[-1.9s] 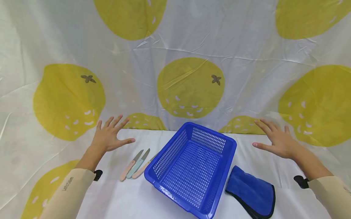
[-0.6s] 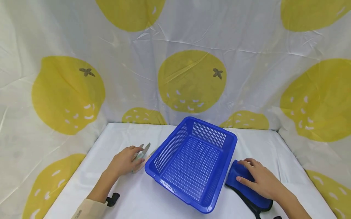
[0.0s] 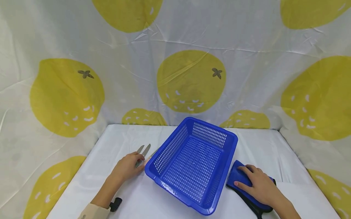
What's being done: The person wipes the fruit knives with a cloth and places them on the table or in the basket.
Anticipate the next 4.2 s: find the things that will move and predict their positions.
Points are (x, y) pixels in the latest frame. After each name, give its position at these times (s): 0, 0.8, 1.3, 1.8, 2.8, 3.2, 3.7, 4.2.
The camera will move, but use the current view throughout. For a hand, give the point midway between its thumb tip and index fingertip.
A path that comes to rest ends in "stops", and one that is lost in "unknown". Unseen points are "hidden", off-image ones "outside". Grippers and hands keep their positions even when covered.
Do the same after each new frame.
pink-handled fruit knife: (147, 160) (148, 160) (147, 152) (145, 145) (165, 134) (174, 137) (184, 141) (185, 147)
blue cloth with black trim: (250, 186) (251, 186) (252, 183) (259, 170) (233, 153) (228, 151) (215, 151) (206, 153)
left hand: (141, 165) (142, 165) (140, 160) (140, 150) (159, 139) (168, 142) (178, 145) (183, 149)
right hand: (233, 177) (232, 179) (235, 176) (245, 163) (224, 147) (220, 145) (205, 147) (193, 155)

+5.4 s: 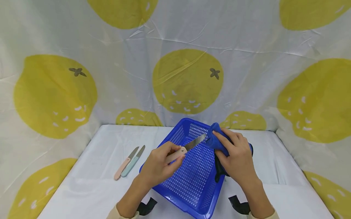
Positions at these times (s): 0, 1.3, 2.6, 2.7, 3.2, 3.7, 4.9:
blue cloth with black trim: (225, 148) (207, 154) (204, 156) (203, 156) (207, 154) (226, 147) (203, 155)
right hand: (211, 142) (193, 152) (191, 156) (189, 158) (193, 152) (212, 140) (189, 156)

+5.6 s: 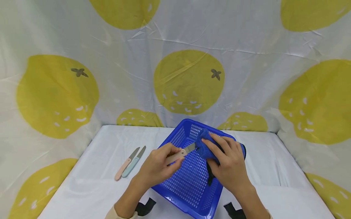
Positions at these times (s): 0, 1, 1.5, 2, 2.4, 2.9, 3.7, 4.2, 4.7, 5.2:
pink-handled fruit knife: (184, 151) (181, 144) (180, 141) (183, 145) (182, 145) (179, 152) (185, 148) (185, 147) (184, 146) (180, 151)
blue cloth with black trim: (214, 150) (223, 146) (217, 148) (209, 153) (206, 154) (203, 156) (211, 151) (223, 146) (217, 148) (202, 156)
left hand: (177, 157) (175, 149) (173, 145) (176, 149) (177, 149) (178, 152) stops
right hand: (202, 148) (216, 141) (210, 144) (195, 152) (192, 154) (190, 156) (198, 149) (211, 140) (207, 143) (190, 156)

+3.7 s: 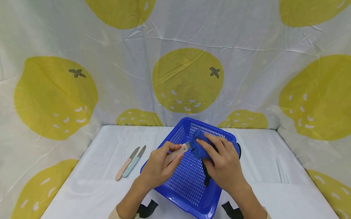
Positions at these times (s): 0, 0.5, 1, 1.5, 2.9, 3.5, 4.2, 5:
blue cloth with black trim: (210, 150) (222, 145) (216, 147) (202, 155) (216, 149) (205, 154) (243, 139) (205, 156)
right hand: (197, 148) (211, 139) (207, 142) (189, 155) (205, 144) (190, 155) (228, 132) (192, 155)

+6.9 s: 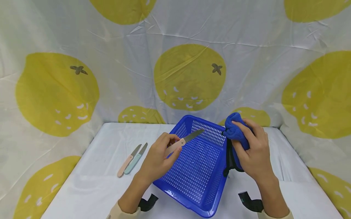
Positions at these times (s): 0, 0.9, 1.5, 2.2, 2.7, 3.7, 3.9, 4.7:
pink-handled fruit knife: (183, 141) (181, 159) stops
light blue-handled fruit knife: (137, 158) (137, 158) (137, 158) (137, 158) (134, 160) (137, 150) (137, 146) (160, 140)
blue cloth with black trim: (238, 140) (233, 142) (236, 146) (253, 153) (255, 156) (248, 154) (244, 152) (229, 149)
left hand: (176, 145) (174, 140) (151, 133) (132, 148) (133, 161) (133, 150) (136, 146) (158, 142)
right hand: (230, 131) (226, 133) (228, 135) (241, 142) (242, 145) (235, 143) (234, 143) (219, 140)

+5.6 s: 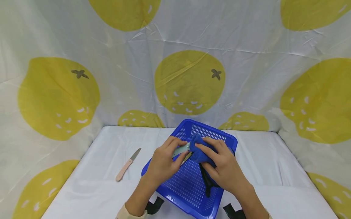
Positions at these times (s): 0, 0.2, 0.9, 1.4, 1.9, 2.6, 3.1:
blue cloth with black trim: (207, 156) (207, 156) (212, 153) (233, 145) (206, 156) (212, 152) (235, 144)
right hand: (196, 154) (194, 155) (199, 148) (221, 137) (193, 153) (199, 148) (220, 137)

